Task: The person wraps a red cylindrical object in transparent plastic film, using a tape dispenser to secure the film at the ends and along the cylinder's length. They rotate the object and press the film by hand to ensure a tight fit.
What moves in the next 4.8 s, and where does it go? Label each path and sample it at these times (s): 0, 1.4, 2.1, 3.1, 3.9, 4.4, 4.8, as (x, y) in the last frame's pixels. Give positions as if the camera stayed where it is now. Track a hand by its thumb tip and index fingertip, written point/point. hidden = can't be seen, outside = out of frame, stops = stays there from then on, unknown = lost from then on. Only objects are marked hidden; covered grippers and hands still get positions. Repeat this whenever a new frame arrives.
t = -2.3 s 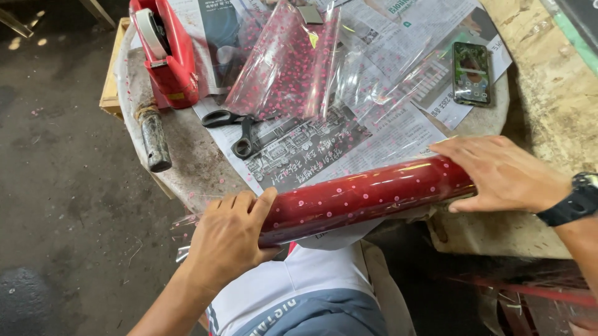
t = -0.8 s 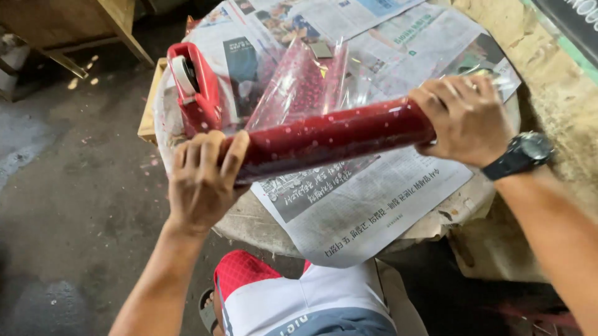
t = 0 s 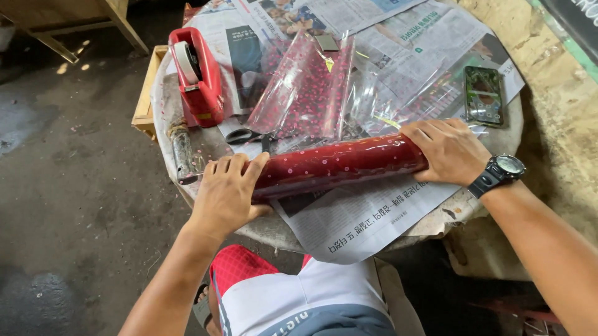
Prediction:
red cylinder: (332, 164) (343, 187) (341, 190) (348, 202) (351, 210) (353, 211) (349, 208)
clear plastic film with pink dots: (332, 164) (343, 187) (341, 190) (348, 202) (349, 210) stops
left hand: (271, 212)/(265, 155) (315, 222)/(317, 174) (315, 223)/(322, 184) (335, 246)/(325, 201) (336, 249)/(314, 201) (331, 239)/(308, 199) (328, 240)/(304, 187)
right hand: (415, 178)/(403, 129) (409, 204)/(428, 157) (391, 210)/(387, 169) (377, 214)/(381, 186) (372, 232)/(380, 198) (381, 209)/(381, 178) (392, 209)/(397, 211)

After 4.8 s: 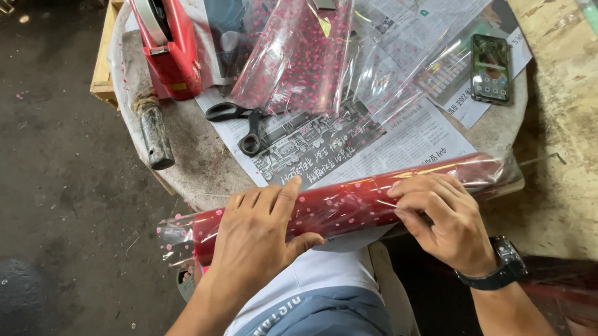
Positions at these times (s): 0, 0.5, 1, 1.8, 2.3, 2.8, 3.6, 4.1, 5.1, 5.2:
red cylinder: (348, 205) (353, 205) (345, 205) (346, 184) (340, 169) (341, 162) (343, 170) (340, 172) (330, 177) (330, 177)
clear plastic film with pink dots: (346, 205) (354, 211) (343, 221) (332, 249) (334, 252) (338, 248) (323, 217) (334, 181) (341, 175) (342, 173)
left hand: (323, 239)/(296, 180) (335, 239)/(329, 220) (341, 253)/(343, 262) (360, 280)/(357, 287) (365, 286)/(360, 289) (367, 289)/(360, 285) (354, 232)/(352, 229) (324, 128)/(317, 135) (325, 136)/(318, 139) (325, 139)/(317, 141)
right hand: (397, 207)/(402, 210) (407, 233)/(409, 232) (395, 205)/(379, 166) (354, 224)/(328, 159) (347, 202)/(325, 146) (347, 193)/(325, 141) (351, 188)/(332, 149) (370, 153)/(352, 151) (481, 171)/(484, 163) (488, 145)/(493, 140)

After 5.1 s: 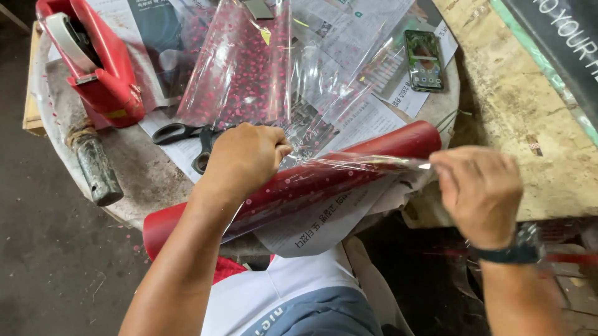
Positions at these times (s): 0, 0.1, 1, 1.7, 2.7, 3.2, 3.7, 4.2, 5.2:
red cylinder: (299, 189) (299, 189) (299, 189) (311, 188) (311, 188) (323, 192) (316, 197) (320, 195) (317, 199)
clear plastic film with pink dots: (308, 185) (309, 182) (307, 182) (305, 191) (280, 201) (310, 197) (311, 196) (318, 191) (313, 200)
left hand: (287, 148)/(281, 152) (287, 151)/(280, 154) (288, 151)/(275, 159) (245, 211)/(224, 190) (155, 273)/(130, 244) (173, 224)/(131, 164) (292, 193)/(274, 188) (292, 179)/(277, 181) (294, 176)/(282, 176)
right hand: (435, 162)/(436, 154) (437, 137)/(440, 132) (458, 72)/(459, 60) (313, 204)/(311, 176) (314, 200)/(317, 179) (319, 214)/(323, 197) (322, 220)/(324, 199) (318, 222)/(327, 196) (328, 211)/(317, 177)

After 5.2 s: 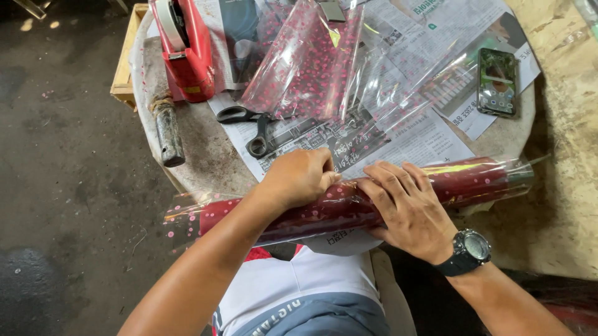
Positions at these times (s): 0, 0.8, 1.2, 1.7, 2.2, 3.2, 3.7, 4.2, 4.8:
red cylinder: (355, 203) (340, 192) (343, 174) (348, 183) (345, 183) (350, 186) (349, 185) (348, 185) (353, 187)
clear plastic film with pink dots: (353, 203) (340, 192) (341, 174) (346, 183) (344, 183) (348, 187) (347, 185) (347, 185) (351, 187)
left hand: (338, 176)/(326, 175) (267, 234)/(279, 171) (267, 196)/(275, 150) (323, 201)/(306, 151) (326, 205)/(304, 159) (319, 207)/(306, 167) (314, 171)/(297, 170) (331, 175)/(313, 173) (330, 182)/(306, 179)
right hand: (366, 218)/(362, 181) (372, 213)/(358, 161) (355, 195)/(346, 146) (355, 193)/(348, 158) (362, 200)/(360, 159) (374, 179)/(380, 178) (372, 173)/(375, 175) (367, 169)/(369, 163) (361, 184)/(365, 161)

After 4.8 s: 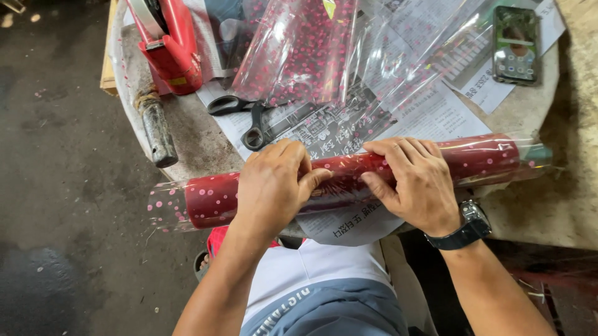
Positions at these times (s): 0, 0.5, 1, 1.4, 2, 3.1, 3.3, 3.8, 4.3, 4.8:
red cylinder: (353, 179) (365, 178) (356, 174) (356, 171) (369, 179) (370, 176) (368, 175) (368, 170) (368, 170) (372, 171)
clear plastic film with pink dots: (351, 179) (363, 178) (353, 176) (352, 172) (365, 180) (369, 176) (366, 175) (366, 170) stops
piece of clear tape: hidden hidden hidden hidden hidden hidden (279, 178) (317, 169) (330, 164) (321, 154)
left hand: (328, 175)/(302, 174) (314, 151)/(292, 155) (277, 297)/(284, 266) (277, 220)/(266, 200) (151, 32)/(153, 47) (175, 143)/(197, 143) (261, 194)/(285, 191) (304, 191)/(320, 184) (324, 183)/(338, 182) (324, 169)/(324, 159)
right hand: (362, 176)/(366, 149) (365, 169)/(370, 151) (361, 163)/(371, 148) (363, 166)/(371, 152) (362, 175)/(369, 158) (364, 171)/(372, 155) (365, 168)/(373, 156) (369, 158)/(376, 145) stops

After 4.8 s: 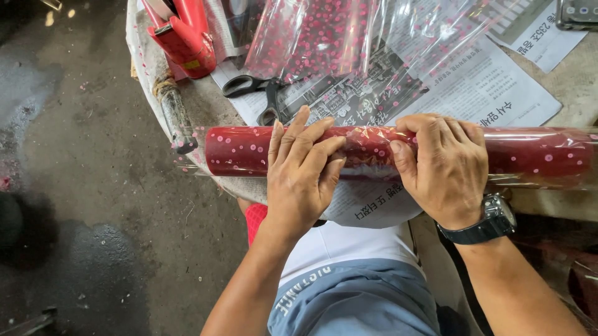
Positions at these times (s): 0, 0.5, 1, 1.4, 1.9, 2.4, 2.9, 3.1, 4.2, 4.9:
red cylinder: (397, 153) (396, 153) (394, 154) (393, 153) (393, 156) (391, 163) (385, 156) (379, 156) (377, 157) (389, 152)
clear plastic film with pink dots: (394, 153) (395, 153) (392, 154) (391, 153) (391, 156) (391, 163) (385, 156) (377, 156) (375, 157) (387, 152)
left hand: (341, 154)/(342, 142) (336, 143)/(337, 138) (339, 137)/(333, 139) (341, 124)/(333, 129) (361, 153)/(338, 134) (373, 206)/(344, 140) (383, 179)/(364, 128) (380, 182)/(361, 127) (384, 187)/(364, 132) (377, 186)/(371, 129)
right hand: (394, 141)/(402, 124) (393, 140)/(403, 125) (394, 139)/(401, 125) (393, 140)/(400, 125) (394, 145)/(402, 129) (395, 157)/(405, 138) (414, 142)/(408, 127) (437, 155)/(445, 121) (470, 135)/(468, 131) (440, 185)/(444, 125)

